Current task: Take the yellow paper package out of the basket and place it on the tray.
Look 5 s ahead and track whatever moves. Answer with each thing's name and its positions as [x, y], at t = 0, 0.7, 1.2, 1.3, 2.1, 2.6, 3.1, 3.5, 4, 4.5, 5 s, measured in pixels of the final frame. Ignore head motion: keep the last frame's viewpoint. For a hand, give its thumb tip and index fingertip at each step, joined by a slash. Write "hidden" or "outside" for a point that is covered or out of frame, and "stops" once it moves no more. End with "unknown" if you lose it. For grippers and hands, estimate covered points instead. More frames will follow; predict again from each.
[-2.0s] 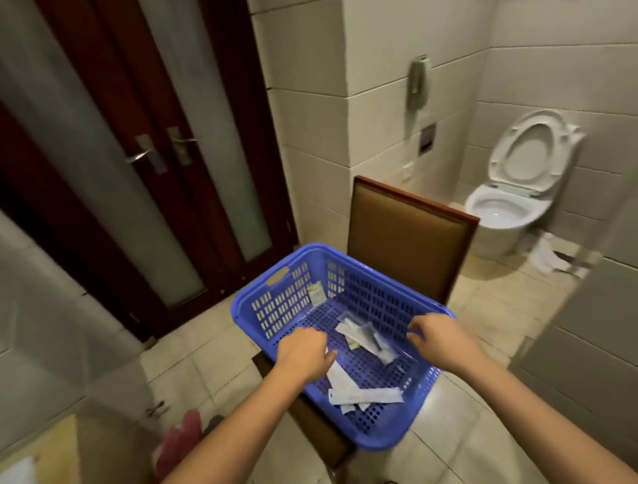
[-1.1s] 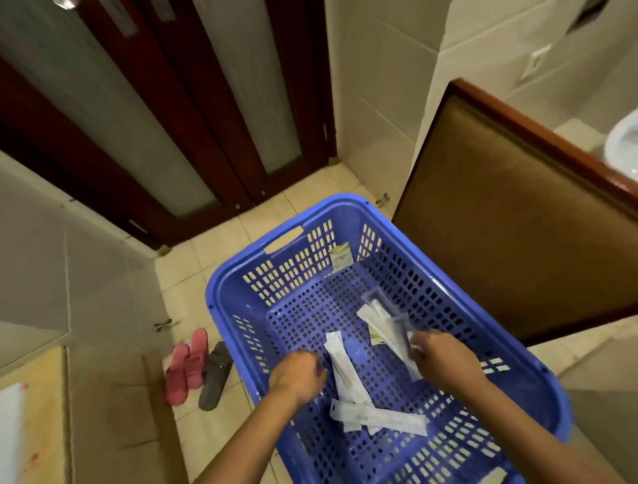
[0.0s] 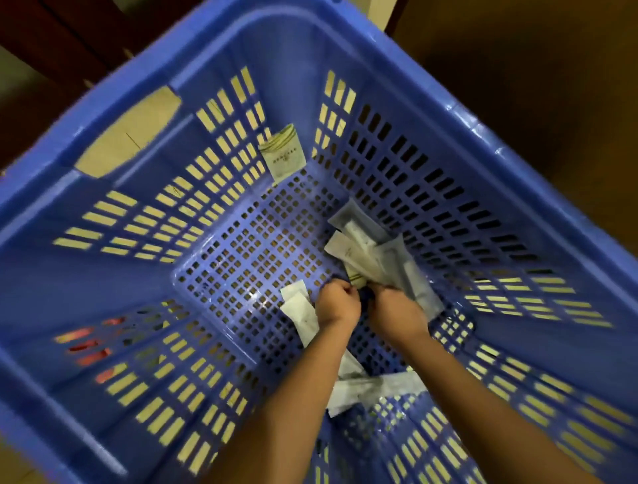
yellow paper package: [356, 275] [332, 275] [323, 271] [333, 258] [357, 247] [352, 258] [389, 231] [510, 286] hidden hidden hidden
yellow paper package: [282, 154] [282, 154] [282, 154] [282, 154] [288, 177] [292, 194] [321, 253] [411, 331] hidden hidden hidden
left hand: [352, 282]/[351, 288] [325, 287]/[333, 288] [299, 279]/[297, 280] [296, 256]/[288, 255] unknown
right hand: [372, 297]/[369, 295] [363, 284]/[355, 296] [327, 271]/[334, 268] [335, 260]/[346, 261] [358, 263]/[369, 251] [369, 279]/[371, 248] [380, 245]/[376, 234] [508, 297]/[493, 287] unknown

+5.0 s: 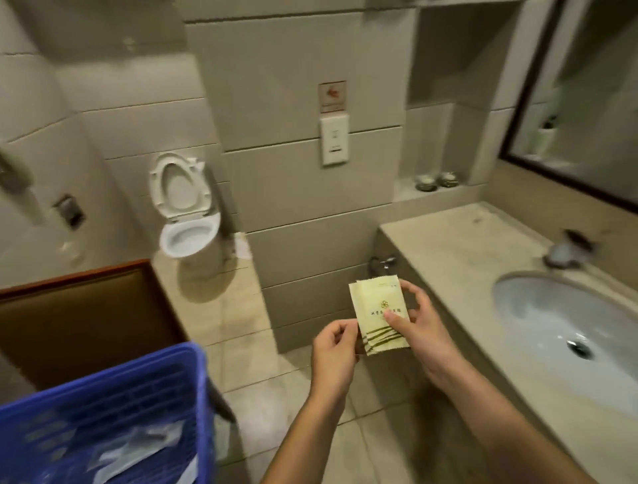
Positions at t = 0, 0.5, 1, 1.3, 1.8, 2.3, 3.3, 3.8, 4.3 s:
yellow paper package: [383, 313] outside outside outside outside outside outside outside outside
yellow paper package: [357, 311] outside outside outside outside outside outside outside outside
left hand: [357, 322]/[370, 323] outside outside outside outside outside outside outside outside
right hand: [380, 314]/[391, 282] outside outside outside outside outside outside outside outside

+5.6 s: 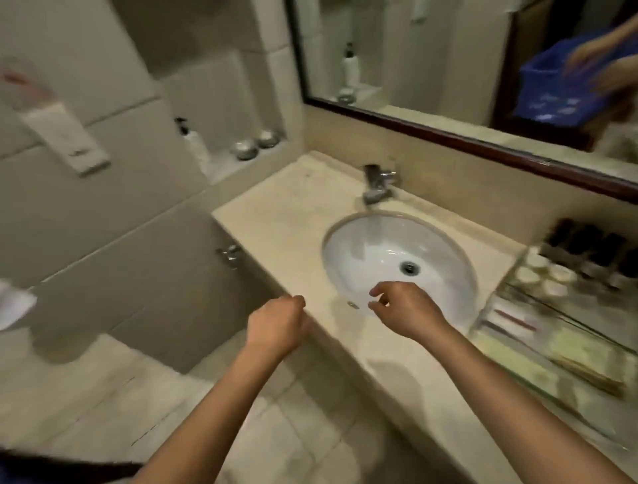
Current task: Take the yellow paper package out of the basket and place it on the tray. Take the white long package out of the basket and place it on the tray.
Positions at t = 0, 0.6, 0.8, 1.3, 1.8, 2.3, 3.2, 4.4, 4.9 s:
left hand: [309, 311]/[302, 303] outside outside outside outside outside outside outside outside
right hand: [369, 295]/[368, 287] outside outside outside outside outside outside outside outside

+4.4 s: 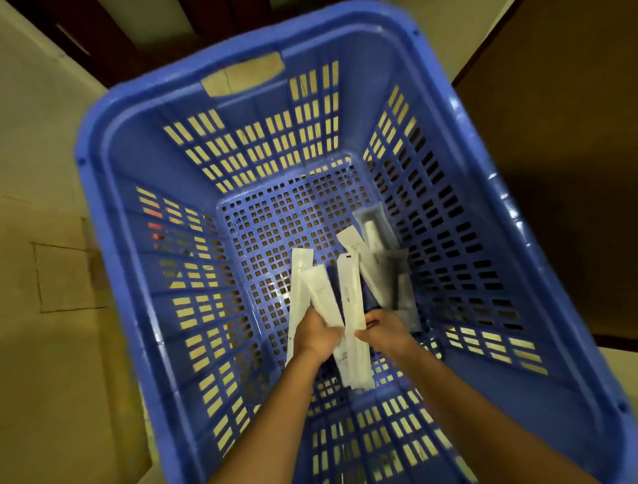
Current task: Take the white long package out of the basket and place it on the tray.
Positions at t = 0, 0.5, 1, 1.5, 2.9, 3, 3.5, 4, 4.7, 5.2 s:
long white package: [354, 319] [449, 284] hidden hidden hidden hidden hidden hidden hidden hidden
long white package: [329, 312] [335, 253] hidden hidden hidden hidden hidden hidden hidden hidden
left hand: [343, 325]/[331, 314] [378, 283]/[361, 258] unknown
right hand: [354, 331]/[356, 326] [439, 309]/[431, 295] unknown

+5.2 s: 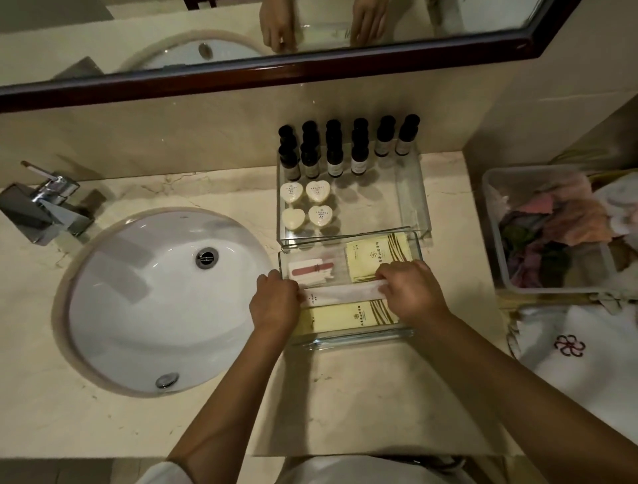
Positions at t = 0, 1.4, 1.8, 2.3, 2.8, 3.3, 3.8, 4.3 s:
long white package: [343, 293] [366, 289] [367, 292] [343, 312] hidden hidden hidden hidden
long white package: [342, 296] [365, 292] [366, 294] [342, 315] hidden hidden hidden hidden
left hand: [296, 286]/[294, 287] [320, 298]/[325, 291] [313, 298]/[316, 286] [215, 375]/[214, 364] outside unknown
right hand: [381, 281]/[377, 276] [405, 307]/[394, 286] [412, 314]/[402, 293] [346, 304]/[337, 292] outside unknown

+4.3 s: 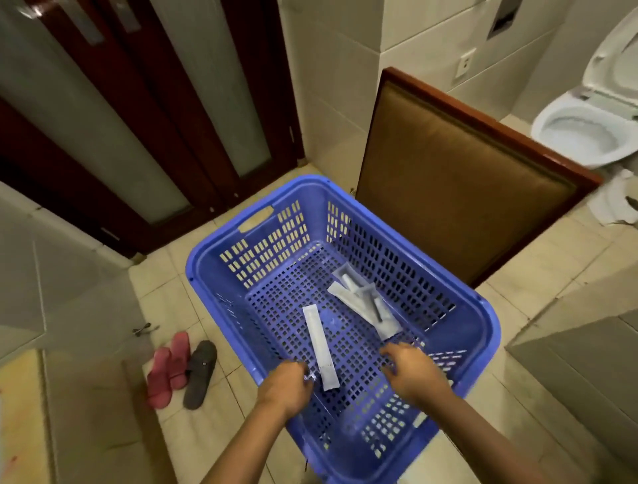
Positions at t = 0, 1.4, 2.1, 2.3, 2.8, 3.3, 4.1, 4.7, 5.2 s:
long white package: [321, 346] [323, 352] [369, 336] [369, 316] [354, 300] [340, 298] [280, 295] [279, 299] [297, 301]
long white package: [360, 307] [360, 307] [360, 307] [360, 307] [360, 307] [360, 307] [351, 300] [352, 302] [338, 291]
left hand: [309, 375]/[305, 375] [330, 355]/[320, 356] [370, 342]/[365, 340] [373, 331]/[372, 327] [352, 299]/[358, 306] [338, 292]/[344, 294] [285, 289]/[288, 290] [286, 294]/[287, 294] [298, 295]/[301, 299]
right hand: [380, 360]/[378, 343] [358, 358]/[360, 352] [355, 324]/[353, 328] [357, 302]/[352, 303] [352, 290]/[350, 295] [344, 283]/[340, 287] [356, 316]/[354, 304] [364, 311]/[364, 306] [337, 299]/[333, 301]

